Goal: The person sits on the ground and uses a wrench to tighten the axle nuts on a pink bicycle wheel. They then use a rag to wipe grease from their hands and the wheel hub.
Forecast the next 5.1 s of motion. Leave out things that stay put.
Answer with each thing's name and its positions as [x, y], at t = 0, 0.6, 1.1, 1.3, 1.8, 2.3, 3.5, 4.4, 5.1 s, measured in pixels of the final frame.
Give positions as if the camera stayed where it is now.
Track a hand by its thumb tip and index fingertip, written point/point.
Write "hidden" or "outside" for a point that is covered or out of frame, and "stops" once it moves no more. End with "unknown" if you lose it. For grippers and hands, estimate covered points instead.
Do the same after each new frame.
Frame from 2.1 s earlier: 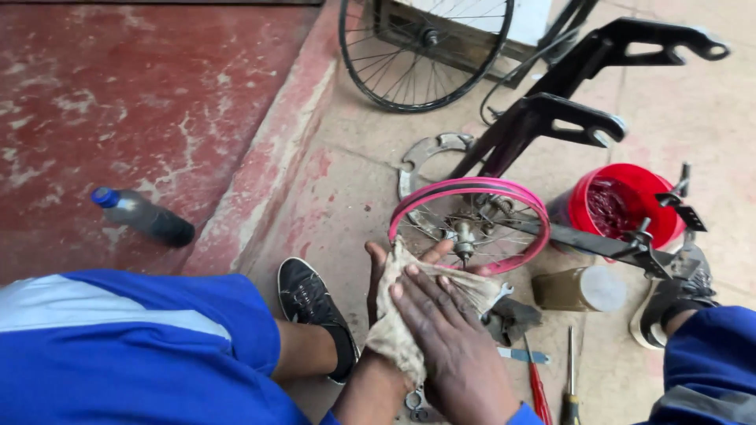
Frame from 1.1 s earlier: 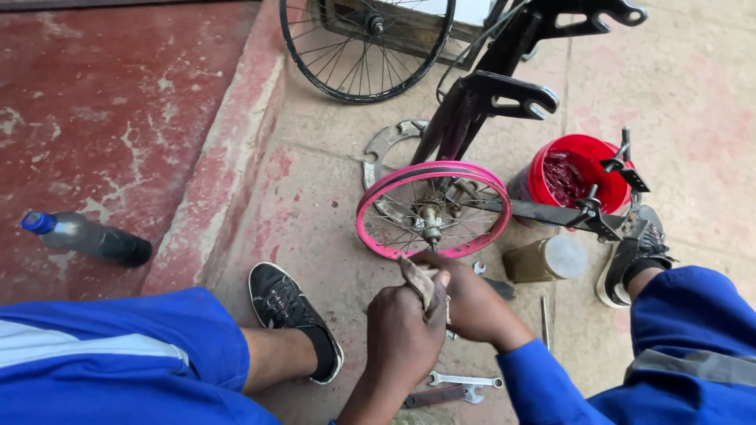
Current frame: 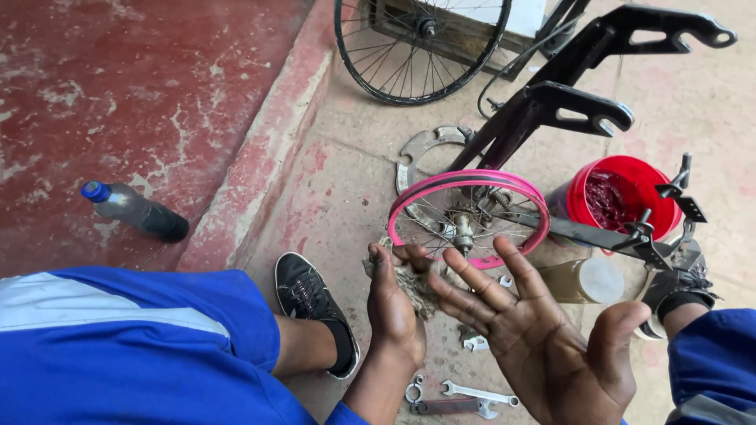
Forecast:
dirty beige rag: [412, 283] [503, 318] [450, 288] [480, 270] [459, 291] [439, 311] hidden [431, 348] [486, 279]
left hand: [369, 250]/[417, 254] [501, 309]/[536, 300] [438, 263]/[450, 248] [400, 257]/[411, 245] [416, 260]/[434, 262] [387, 254]/[418, 272] [465, 286]/[498, 256] [400, 262]/[451, 249] [468, 279]/[479, 271]
right hand: [630, 311]/[489, 243] [576, 236]/[537, 213] [481, 283]/[457, 267] [536, 250]/[526, 253] [488, 304]/[437, 253] [588, 262]/[486, 230] [476, 284]/[482, 234] [432, 338]/[431, 338] [506, 263]/[507, 245]

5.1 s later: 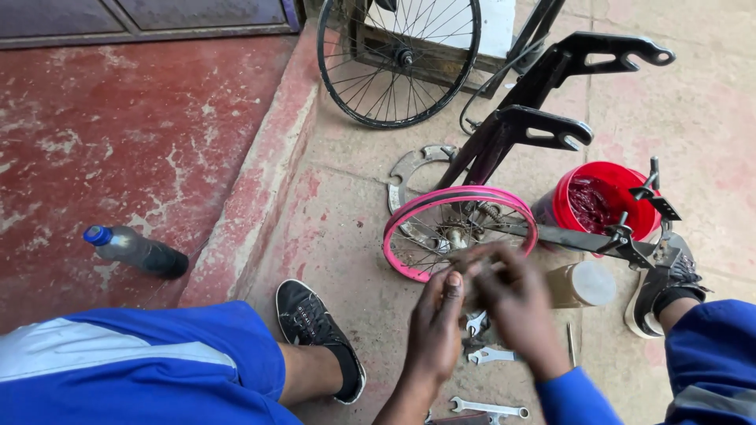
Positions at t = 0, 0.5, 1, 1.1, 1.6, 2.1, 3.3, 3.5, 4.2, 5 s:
dirty beige rag: [470, 279] [468, 303] [415, 304] [427, 305] [423, 299] [419, 294] [490, 296] [449, 290] [407, 280] [458, 328]
left hand: [451, 280]/[464, 272] [457, 292]/[469, 276] [390, 276]/[407, 271] [397, 272]/[421, 269] [401, 277]/[428, 290] [377, 265]/[419, 278] [497, 302]/[522, 286] [411, 272]/[452, 258] [377, 255]/[414, 251] [379, 256]/[422, 235]
right hand: [488, 262]/[487, 244] [519, 244]/[501, 218] [570, 327]/[480, 254] [543, 299]/[497, 235] [427, 348]/[409, 275] [626, 284]/[510, 212] [525, 243]/[504, 229] [444, 288]/[430, 256] [444, 283]/[445, 269] [470, 305]/[466, 299]

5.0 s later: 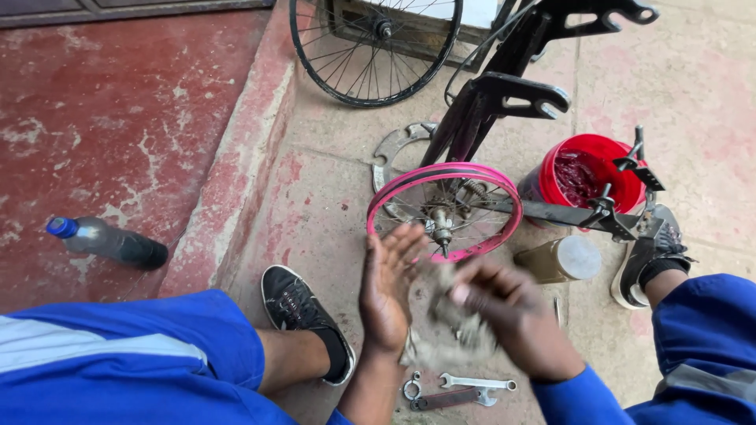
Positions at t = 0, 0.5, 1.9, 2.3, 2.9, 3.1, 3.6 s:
dirty beige rag: [449, 321] [426, 342] [464, 272] [432, 261] [412, 273] stops
left hand: [367, 249]/[411, 227] [393, 253]/[431, 232] [450, 263]/[446, 268] [448, 276]/[430, 278] [463, 293]/[449, 291] [470, 296]/[455, 293] [479, 299]/[465, 294]
right hand: [461, 298]/[457, 292] [424, 345]/[424, 339] [511, 252]/[503, 241] [467, 306]/[465, 301] [453, 304]/[461, 318] [456, 312]/[462, 316] [472, 304]/[466, 296]

